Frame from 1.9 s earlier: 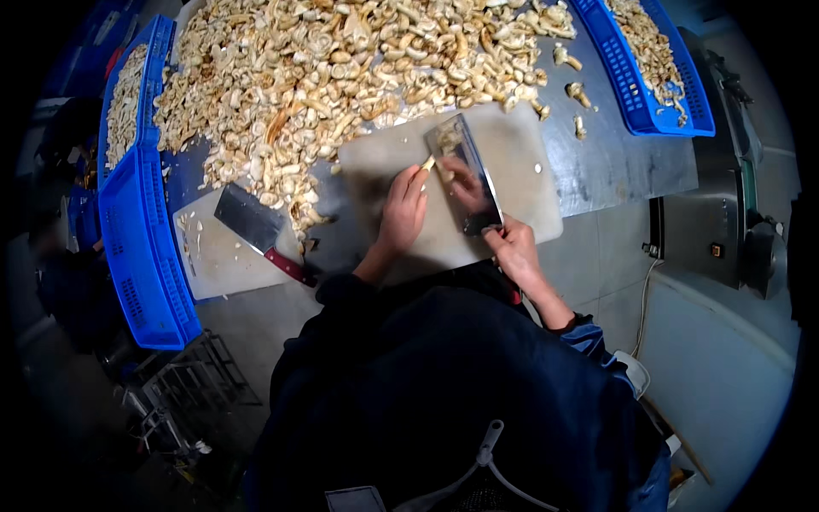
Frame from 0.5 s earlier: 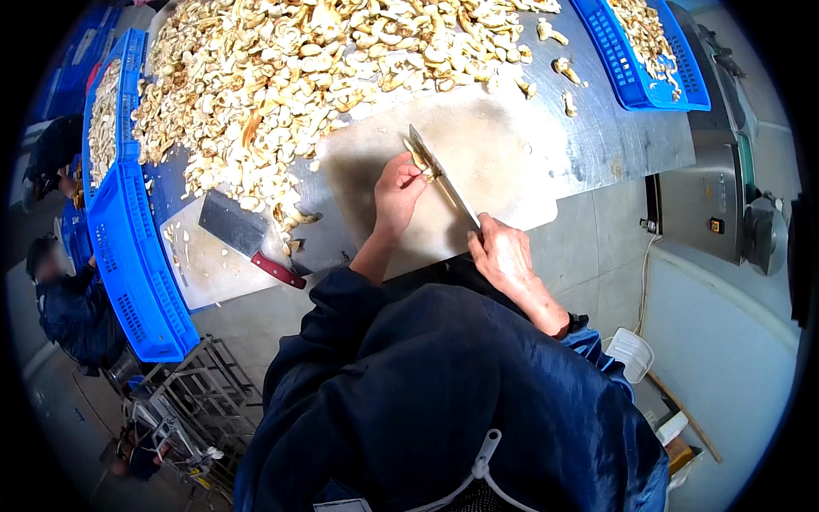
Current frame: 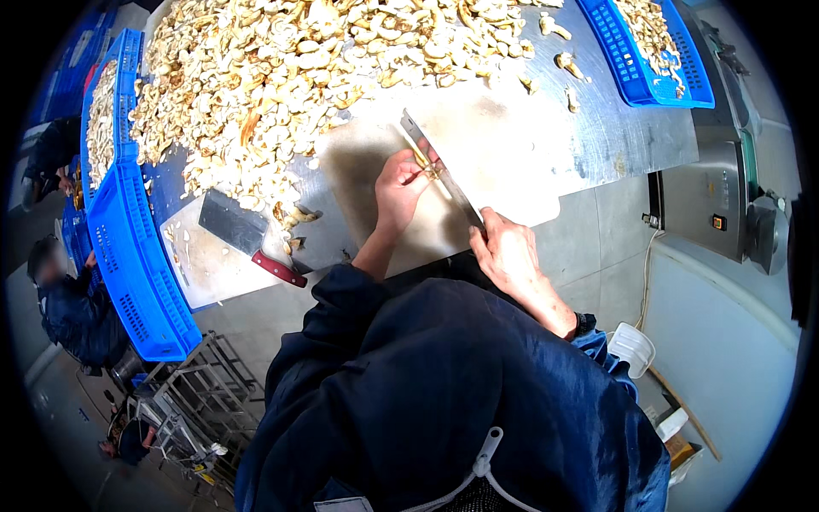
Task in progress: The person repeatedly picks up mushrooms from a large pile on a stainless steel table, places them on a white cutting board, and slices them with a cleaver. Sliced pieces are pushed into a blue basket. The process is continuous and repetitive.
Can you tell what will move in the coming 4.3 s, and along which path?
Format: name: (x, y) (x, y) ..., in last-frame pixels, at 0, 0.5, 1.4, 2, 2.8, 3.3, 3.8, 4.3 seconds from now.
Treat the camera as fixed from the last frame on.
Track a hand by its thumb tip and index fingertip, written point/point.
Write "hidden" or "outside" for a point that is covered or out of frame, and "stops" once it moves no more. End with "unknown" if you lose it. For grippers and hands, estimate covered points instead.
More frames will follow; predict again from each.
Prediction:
steel cleaver with red handle: (444, 174) (434, 166) (440, 174) (427, 161) (512, 123) (528, 154) (514, 155) (503, 143)
left hand: (428, 174)/(417, 148) (429, 172)/(417, 152) (431, 172)/(418, 154) (428, 171)/(419, 159) (406, 185)/(396, 174) (412, 146)/(425, 136) (403, 149)/(403, 142) (435, 145)/(442, 135)
right hand: (475, 228)/(484, 223) (466, 219)/(475, 215) (475, 230)/(485, 227) (464, 214)/(473, 211) (531, 177)/(526, 177) (540, 211)/(536, 212) (525, 201)/(523, 207) (504, 190)/(507, 187)

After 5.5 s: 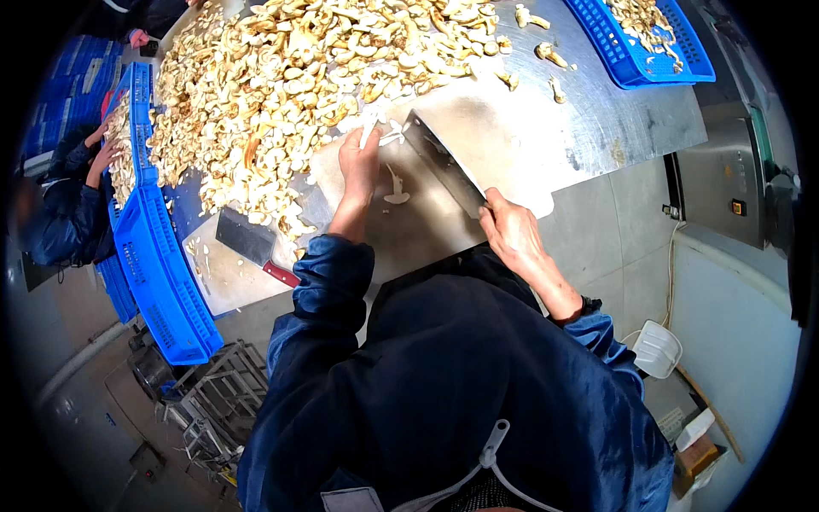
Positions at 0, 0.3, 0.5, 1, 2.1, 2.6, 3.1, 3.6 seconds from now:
steel cleaver with red handle: (447, 166) (427, 164) (422, 165) (412, 162) (470, 168) (467, 168) (458, 165) (512, 165)
pale mushroom: (384, 138) (367, 145) (367, 147) (376, 142) (402, 192) (412, 183) hidden hidden
left hand: (377, 130)/(380, 129) (351, 137)/(355, 135) (339, 155)/(344, 145) (362, 144)/(359, 135) (412, 206)/(406, 175) (412, 190)/(413, 179) (71, 205)/(86, 199) (378, 200)/(357, 177)
right hand: (484, 210)/(492, 208) (466, 203)/(473, 201) (460, 202)/(467, 200) (453, 207)/(456, 198) (503, 212)/(511, 212) (500, 205)/(506, 202) (492, 205)/(497, 203) (529, 203)/(527, 208)

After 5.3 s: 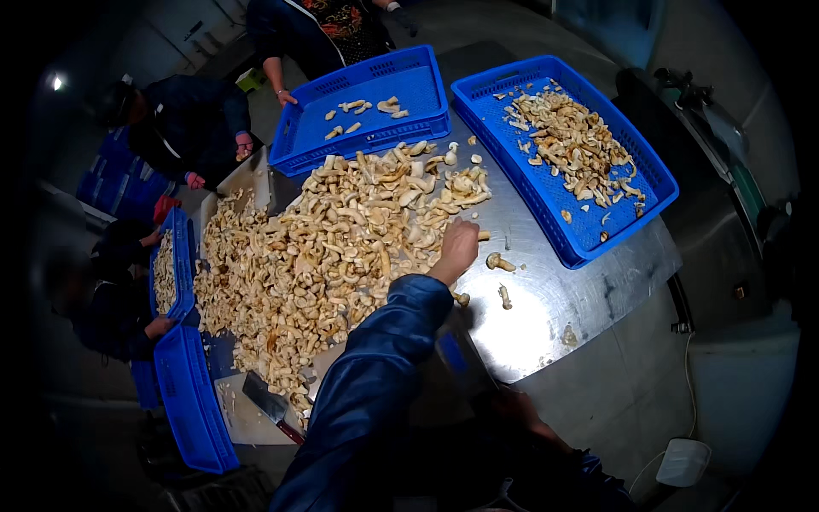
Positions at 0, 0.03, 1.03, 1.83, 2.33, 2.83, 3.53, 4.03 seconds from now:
steel cleaver with red handle: (458, 358) (460, 359) (409, 374) (383, 385) (376, 382) (371, 373) (372, 377) (358, 361)
mushroom with curved stem: (480, 236) (477, 232) (378, 365) (370, 370) stops
left hand: (473, 236)/(473, 235) (472, 236)/(471, 235) (389, 371)/(380, 371) (376, 374)/(372, 376) (380, 372)/(375, 374) stops
right hand: (491, 400)/(491, 392) (491, 399)/(490, 390) (430, 410)/(439, 407) (413, 420)/(418, 415) (411, 418)/(413, 414) (406, 408)/(409, 404) (406, 411)/(409, 407) (390, 388)/(393, 382)

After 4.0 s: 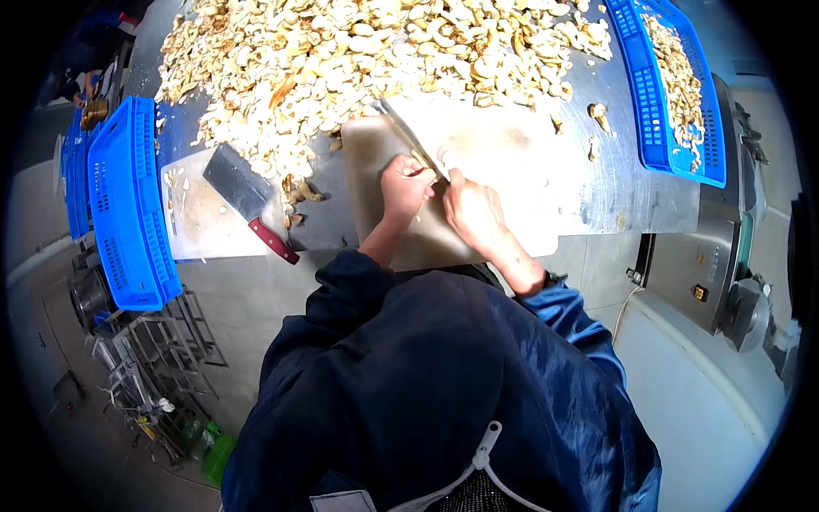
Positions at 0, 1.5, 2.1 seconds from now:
steel cleaver with red handle: (416, 143) (430, 159) (418, 151)
right hand: (452, 192)/(458, 184) (475, 210)/(479, 204) (467, 197)/(470, 191)

